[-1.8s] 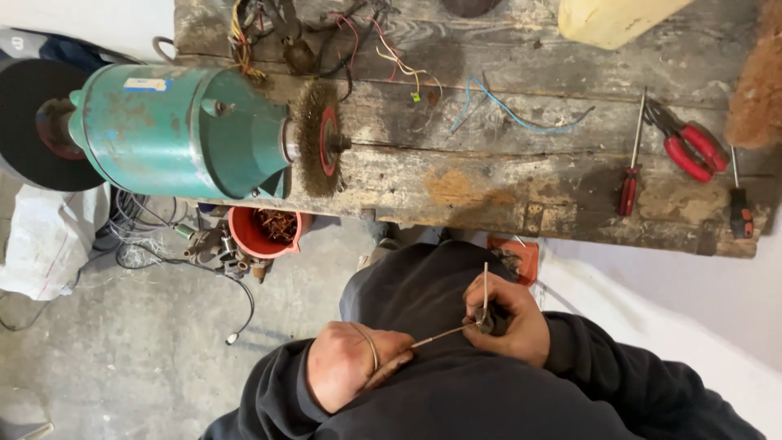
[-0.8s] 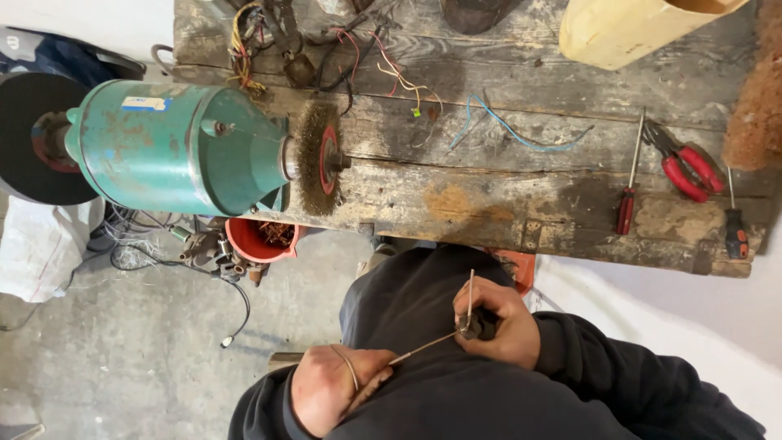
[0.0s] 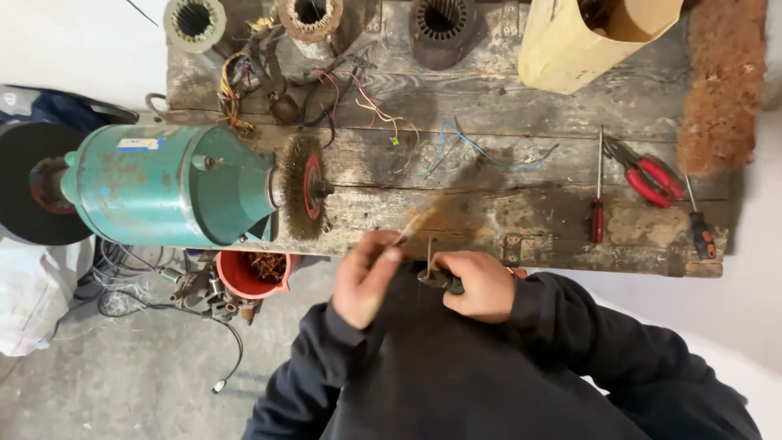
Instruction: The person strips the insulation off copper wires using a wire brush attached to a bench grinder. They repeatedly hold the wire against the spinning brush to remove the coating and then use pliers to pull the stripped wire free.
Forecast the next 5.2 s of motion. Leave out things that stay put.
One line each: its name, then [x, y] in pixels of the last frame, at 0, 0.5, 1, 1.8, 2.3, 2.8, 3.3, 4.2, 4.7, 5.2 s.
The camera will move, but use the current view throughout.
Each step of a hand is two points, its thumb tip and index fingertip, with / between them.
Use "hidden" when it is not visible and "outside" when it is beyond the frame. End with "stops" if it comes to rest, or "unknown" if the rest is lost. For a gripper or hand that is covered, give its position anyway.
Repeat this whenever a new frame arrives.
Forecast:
black and red cutting pliers: [447, 282] [492, 261] [627, 232] [518, 216] [501, 221] [527, 236] [499, 254] [481, 255] [476, 244] [481, 249]
long copper wire with pale insulation: [398, 240] [448, 203] [488, 169] [435, 219] [414, 220] [462, 230] [477, 240] [485, 258] [484, 271] [488, 268]
short grey piece of insulation: [429, 255] [479, 188] [475, 161] [466, 111] stops
left hand: [395, 253]/[400, 241] [470, 212]/[470, 197] [500, 191]/[499, 164] [406, 231]/[409, 221] [301, 289]/[350, 206] [426, 247]/[450, 222] [456, 252]/[460, 271] [461, 264]/[464, 276] [459, 274]/[458, 301] [461, 273]/[461, 300]
right hand: [445, 294]/[436, 274] [497, 282]/[472, 238] [637, 234]/[609, 204] [483, 213]/[488, 208] [467, 217]/[471, 212] [489, 223]/[496, 217] [494, 265]/[493, 237] [456, 264]/[478, 239] [461, 234]/[464, 219] [465, 237]/[472, 224]

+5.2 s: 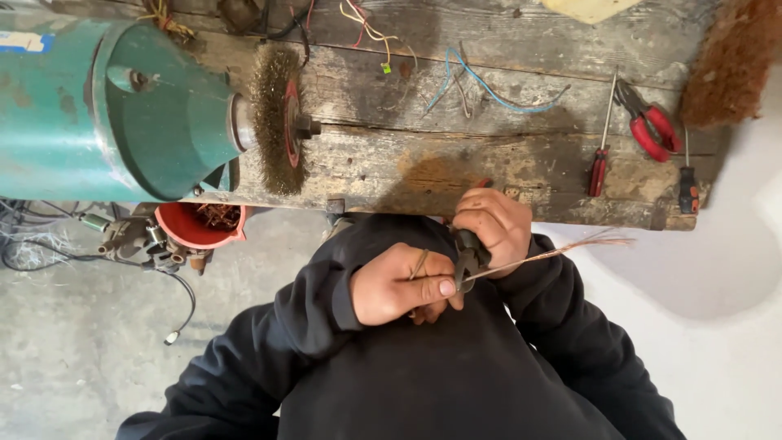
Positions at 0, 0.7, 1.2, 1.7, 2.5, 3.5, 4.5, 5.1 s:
black and red cutting pliers: [469, 248] [474, 252] [475, 281] [458, 313] [526, 279] [436, 284] [454, 322] [458, 309]
long copper wire with pale insulation: [479, 275] [487, 285] [469, 278] [458, 313] [409, 294] [436, 303] [448, 318] [432, 317]
left hand: [452, 289]/[451, 315] [460, 296]/[455, 289] [449, 298]/[439, 294] [429, 335]/[425, 327] [380, 313]/[388, 311] [415, 310]/[423, 336] [423, 336]/[423, 348] [406, 335]/[415, 344]
right hand: [450, 232]/[459, 219] [453, 244]/[463, 217] [453, 287]/[465, 246] [430, 338]/[441, 308] [497, 284]/[509, 268] [420, 273]/[411, 245] [430, 343]/[433, 317] [426, 329]/[438, 304]

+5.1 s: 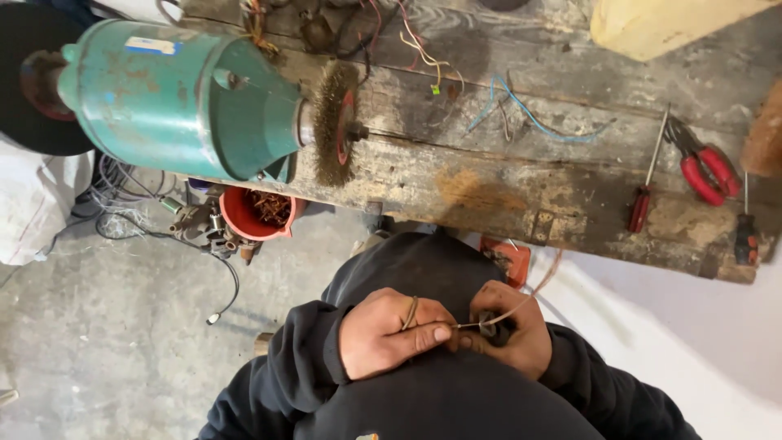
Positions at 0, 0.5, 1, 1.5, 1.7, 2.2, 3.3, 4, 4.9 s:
black and red cutting pliers: [495, 326] [499, 323] [505, 318] [498, 321] [499, 321] [498, 322] [607, 302] [518, 189] [499, 186]
long copper wire with pale insulation: [470, 325] [464, 319] [459, 316] [446, 319] [441, 320] [432, 322] hidden [399, 240] [436, 319]
left hand: [449, 331]/[454, 343] [441, 329]/[446, 342] [424, 330]/[428, 335] [403, 336]/[408, 336] [401, 337]/[406, 336] [390, 338]/[395, 338] [221, 293]/[235, 281] [375, 259]/[381, 253] [387, 340]/[404, 316]
right hand: [461, 341]/[476, 319] [468, 337]/[484, 315] [471, 336]/[483, 310] [465, 338]/[478, 314] [463, 339]/[476, 313] [463, 340]/[477, 312] [601, 275]/[603, 299] [496, 198]/[516, 168] [478, 319]/[494, 307]

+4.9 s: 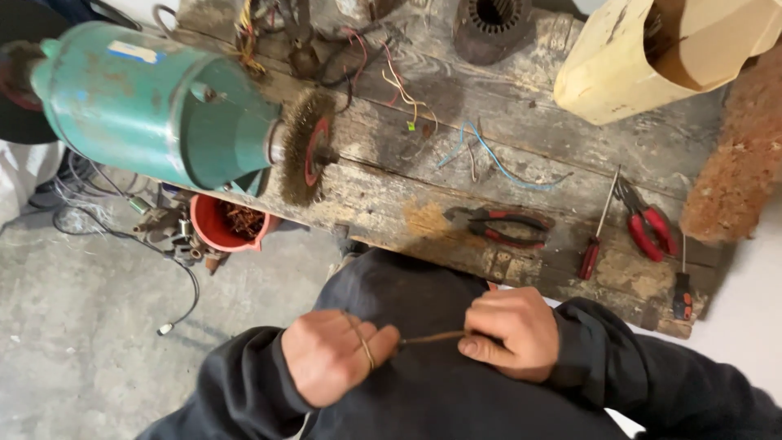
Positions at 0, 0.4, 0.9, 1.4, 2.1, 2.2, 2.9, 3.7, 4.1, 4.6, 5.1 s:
black and red cutting pliers: [499, 225] [499, 225] [499, 225] [483, 192] [391, 237] [385, 236] [399, 256] [464, 298] [424, 298] [420, 296] [465, 326]
long copper wire with pale insulation: [422, 340] [440, 373] [400, 280] [349, 220] [370, 249] [370, 251] [381, 233] [381, 269] [388, 293] [383, 292] [382, 341]
left hand: [372, 357]/[391, 334] [375, 393]/[401, 359] [372, 296]/[376, 291] [340, 259]/[348, 226] [352, 275]/[364, 246] [350, 278]/[363, 249] [279, 300]/[275, 249] [364, 280]/[375, 280] [374, 309]/[387, 302] [369, 314]/[372, 309] [350, 354]/[346, 358]
right hand: [463, 343]/[479, 333] [486, 383]/[519, 365] [486, 235]/[509, 195] [466, 223]/[481, 189] [393, 244]/[392, 233] [387, 240]/[403, 229] [397, 244]/[415, 220] [450, 296]/[456, 269] [425, 309]/[413, 265] [405, 304]/[415, 276] [420, 349]/[428, 322]

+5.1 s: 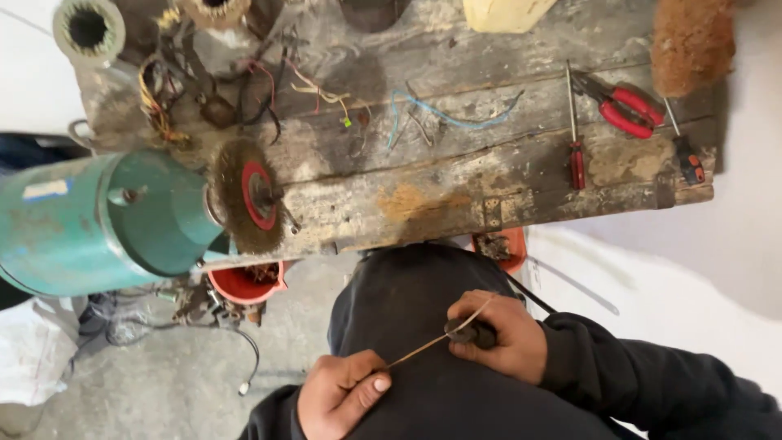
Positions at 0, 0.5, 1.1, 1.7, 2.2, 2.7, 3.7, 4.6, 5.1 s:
black and red cutting pliers: [473, 332] [478, 334] [479, 331] [501, 302] [505, 328] [489, 371] [538, 309] [442, 292] [446, 305]
long copper wire with pale insulation: [412, 353] [412, 360] [403, 363] [413, 362] [439, 360] [403, 410] [367, 348] [370, 329] [373, 348]
left hand: [384, 378]/[383, 381] [372, 381]/[376, 386] [352, 386]/[363, 382] [337, 428]/[335, 414] outside outside [225, 409]/[264, 423] [238, 370]/[275, 392] [269, 380]/[288, 406]
right hand: [451, 348]/[451, 319] [452, 356]/[458, 330] [453, 351]/[462, 321] [472, 327]/[477, 299] [478, 357]/[485, 334] [448, 388]/[472, 368] [544, 302]/[530, 260] [437, 312]/[424, 278] [432, 325]/[434, 299]

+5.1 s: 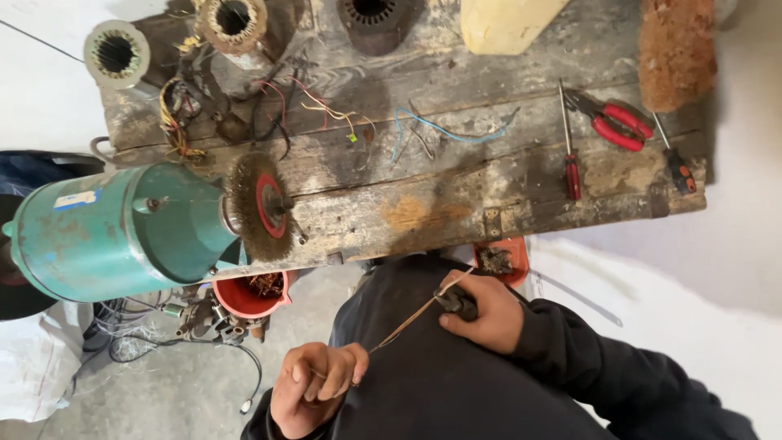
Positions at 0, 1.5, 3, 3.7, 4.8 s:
black and red cutting pliers: [457, 302] [495, 261] [477, 266] stops
long copper wire with pale insulation: [386, 341] [398, 297] [421, 290] [488, 282] [498, 278]
left hand: [289, 367]/[304, 394] [284, 316]/[316, 338] [302, 306]/[333, 332] [500, 300]/[483, 249] [482, 297]/[489, 275]
right hand: [442, 322]/[444, 297] [500, 258]/[506, 234] [493, 260]/[482, 260] [502, 274]/[491, 272] [520, 267]/[514, 262]

